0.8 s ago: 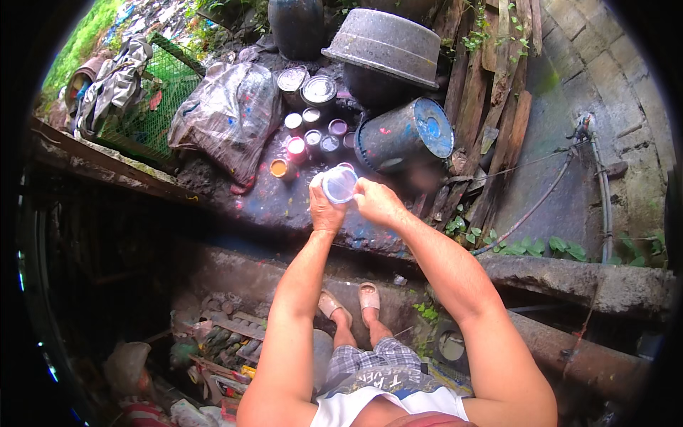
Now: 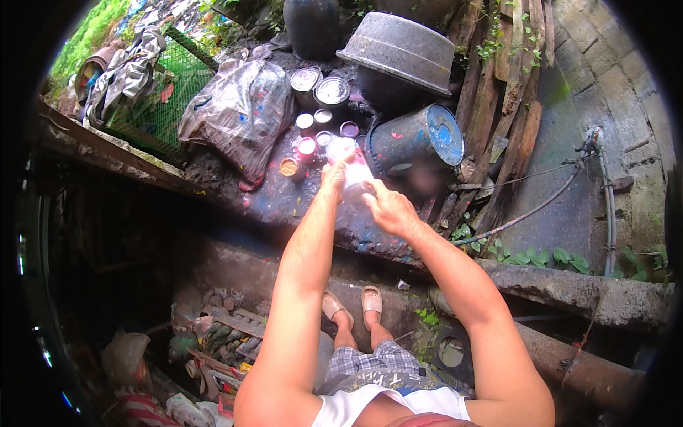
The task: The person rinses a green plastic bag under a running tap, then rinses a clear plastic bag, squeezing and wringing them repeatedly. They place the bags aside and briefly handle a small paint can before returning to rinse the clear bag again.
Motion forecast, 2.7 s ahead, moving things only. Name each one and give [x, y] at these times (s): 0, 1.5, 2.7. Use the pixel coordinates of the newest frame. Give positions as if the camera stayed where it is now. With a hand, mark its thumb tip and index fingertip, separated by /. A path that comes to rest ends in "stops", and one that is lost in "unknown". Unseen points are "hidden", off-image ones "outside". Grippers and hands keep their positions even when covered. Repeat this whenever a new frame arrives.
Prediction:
small paint-stained plastic cup: [345, 156] [200, 270] [210, 372]
left hand: [342, 153]/[339, 156] [210, 288]/[186, 264] [231, 392]/[188, 372]
right hand: [362, 199]/[362, 181] [538, 194]/[542, 187] [569, 123]/[580, 118]

